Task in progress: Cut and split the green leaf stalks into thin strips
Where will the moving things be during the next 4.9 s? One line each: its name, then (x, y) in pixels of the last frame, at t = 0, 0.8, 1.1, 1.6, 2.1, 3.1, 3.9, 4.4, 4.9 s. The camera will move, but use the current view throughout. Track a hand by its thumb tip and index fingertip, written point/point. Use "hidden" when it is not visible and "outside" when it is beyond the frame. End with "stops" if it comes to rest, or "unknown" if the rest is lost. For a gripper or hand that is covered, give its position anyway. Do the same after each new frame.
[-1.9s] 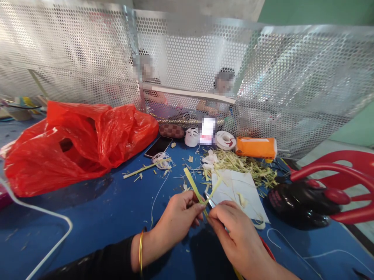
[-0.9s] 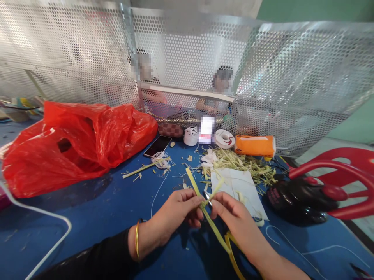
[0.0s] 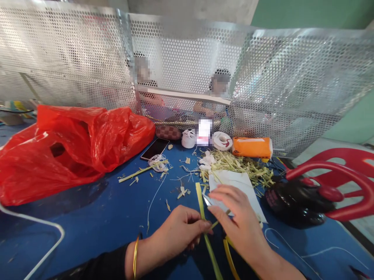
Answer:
cross of woven green leaf strips: (207, 229) (197, 201) (198, 203) (203, 212) (201, 213) (197, 198) (198, 199) (201, 205) (197, 202)
left hand: (212, 224)/(209, 239) (198, 190)/(203, 208) (202, 201)/(203, 205) (202, 207)/(208, 214) (203, 212)/(204, 217) (201, 200)/(203, 199) (199, 203)/(203, 196) (204, 208)/(208, 203) (205, 205)/(205, 200)
right hand: (212, 205)/(209, 197) (216, 204)/(215, 212) (208, 215)/(209, 230) (209, 215)/(210, 221) (214, 211)/(215, 224) (210, 207)/(212, 220) (198, 224)/(195, 223) (199, 224)/(204, 240) (209, 221)/(210, 223)

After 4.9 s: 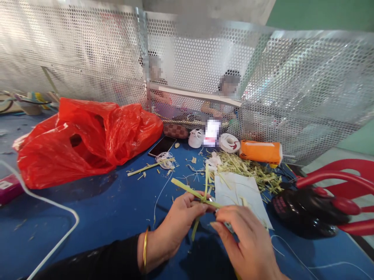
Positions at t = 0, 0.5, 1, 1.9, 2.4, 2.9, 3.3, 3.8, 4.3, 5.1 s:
cross of woven green leaf strips: (205, 201) (202, 200) (210, 219) (209, 215) (208, 210) (210, 211) (213, 211) (199, 198) (209, 211) (209, 207)
left hand: (212, 204)/(212, 199) (210, 200)/(209, 201) (219, 221)/(221, 226) (208, 214)/(217, 222) (217, 208)/(220, 212) (219, 214)/(224, 217) (217, 212)/(222, 215) (203, 195)/(204, 201) (212, 214)/(214, 220) (215, 205)/(208, 205)
right hand: (216, 220)/(216, 222) (216, 212)/(214, 215) (219, 202)/(219, 216) (216, 223)/(208, 223) (217, 234)/(202, 223) (215, 224)/(208, 225) (216, 210)/(218, 219) (219, 211)/(210, 211) (223, 215)/(213, 217) (216, 217)/(211, 219)

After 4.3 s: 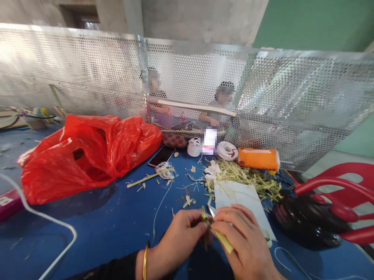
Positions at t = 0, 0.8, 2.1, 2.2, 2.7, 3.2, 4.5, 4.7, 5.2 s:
cross of woven green leaf strips: (209, 222) (210, 219) (209, 216) (209, 217) (211, 222) (214, 230) (219, 244) (207, 220) (205, 207)
left hand: (213, 226)/(215, 233) (215, 216)/(208, 217) (210, 217)/(204, 213) (210, 217)/(203, 214) (212, 224)/(207, 223) (211, 233)/(213, 232) (227, 256)/(220, 263) (216, 225)/(211, 236) (212, 213)/(216, 214)
right hand: (224, 226)/(213, 229) (217, 229)/(212, 231) (217, 221)/(222, 232) (219, 221)/(224, 231) (218, 222)/(222, 234) (218, 219)/(220, 230) (220, 214)/(218, 219) (216, 220)/(218, 227) (209, 241)/(205, 235)

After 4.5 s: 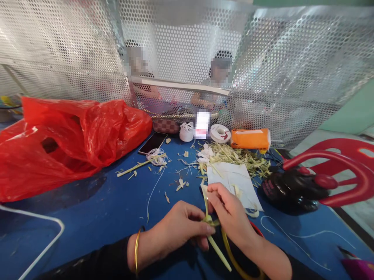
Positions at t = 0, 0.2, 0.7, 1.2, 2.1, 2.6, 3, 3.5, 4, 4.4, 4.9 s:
cross of woven green leaf strips: (209, 221) (198, 200) (194, 189) (197, 193) (195, 193) (199, 201) (201, 211) (204, 218) (208, 229) (209, 231) (201, 209)
left hand: (216, 230)/(209, 236) (206, 204)/(201, 214) (201, 195)/(206, 194) (200, 194)/(204, 198) (201, 195)/(197, 192) (204, 200)/(202, 202) (212, 209)/(210, 217) (209, 206)/(206, 223) (214, 228)/(203, 241) (213, 230)/(216, 242) (205, 206)/(202, 214)
right hand: (210, 194)/(208, 198) (207, 200)/(208, 206) (199, 219)/(195, 214) (192, 223)/(194, 241) (207, 205)/(208, 221) (211, 189)/(209, 205) (205, 196)/(207, 209) (209, 194)/(205, 188) (206, 203)/(215, 214) (205, 201)/(212, 214) (210, 196)/(212, 205)

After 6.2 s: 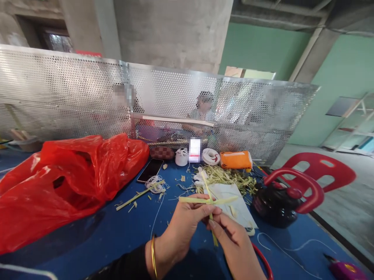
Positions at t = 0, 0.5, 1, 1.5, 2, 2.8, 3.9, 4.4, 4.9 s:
cross of woven green leaf strips: (210, 203) (212, 209) (203, 227) (199, 232) (201, 241) (208, 258) (203, 243) (207, 252) (198, 226)
left hand: (217, 206)/(214, 202) (218, 209)/(213, 206) (208, 225)/(207, 225) (204, 229)/(202, 239) (204, 227)/(205, 246) (212, 256)/(213, 269) (202, 224)/(212, 245) (213, 246)/(216, 260) (204, 232)/(204, 223)
right hand: (210, 220)/(208, 231) (210, 230)/(210, 244) (210, 229)/(211, 247) (207, 237)/(214, 261) (213, 222)/(209, 235) (212, 228)/(210, 213) (217, 218)/(212, 221) (210, 227)/(213, 241) (198, 246)/(194, 251)

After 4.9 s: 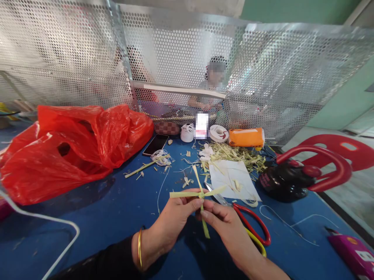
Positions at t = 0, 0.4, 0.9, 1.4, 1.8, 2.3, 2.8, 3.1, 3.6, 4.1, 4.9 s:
cross of woven green leaf strips: (201, 195) (201, 198) (199, 205) (200, 205) (200, 205) (200, 204) (200, 204) (198, 200) (204, 207) (206, 210) (203, 210)
left hand: (206, 200)/(206, 193) (206, 201)/(207, 197) (210, 205)/(204, 210) (207, 204)/(202, 211) (208, 205)/(202, 211) (209, 205)/(203, 211) (209, 204)/(204, 210) (205, 196)/(204, 200) (209, 208)/(209, 212) (210, 213)/(208, 223) (199, 220)/(206, 231)
right hand: (200, 211)/(196, 216) (201, 214)/(203, 227) (208, 202)/(210, 211) (212, 202)/(213, 212) (211, 201)/(212, 211) (210, 200)/(212, 210) (211, 200)/(213, 210) (215, 196)/(212, 198) (207, 203)/(211, 211) (208, 203)/(212, 212) (210, 209)/(207, 216)

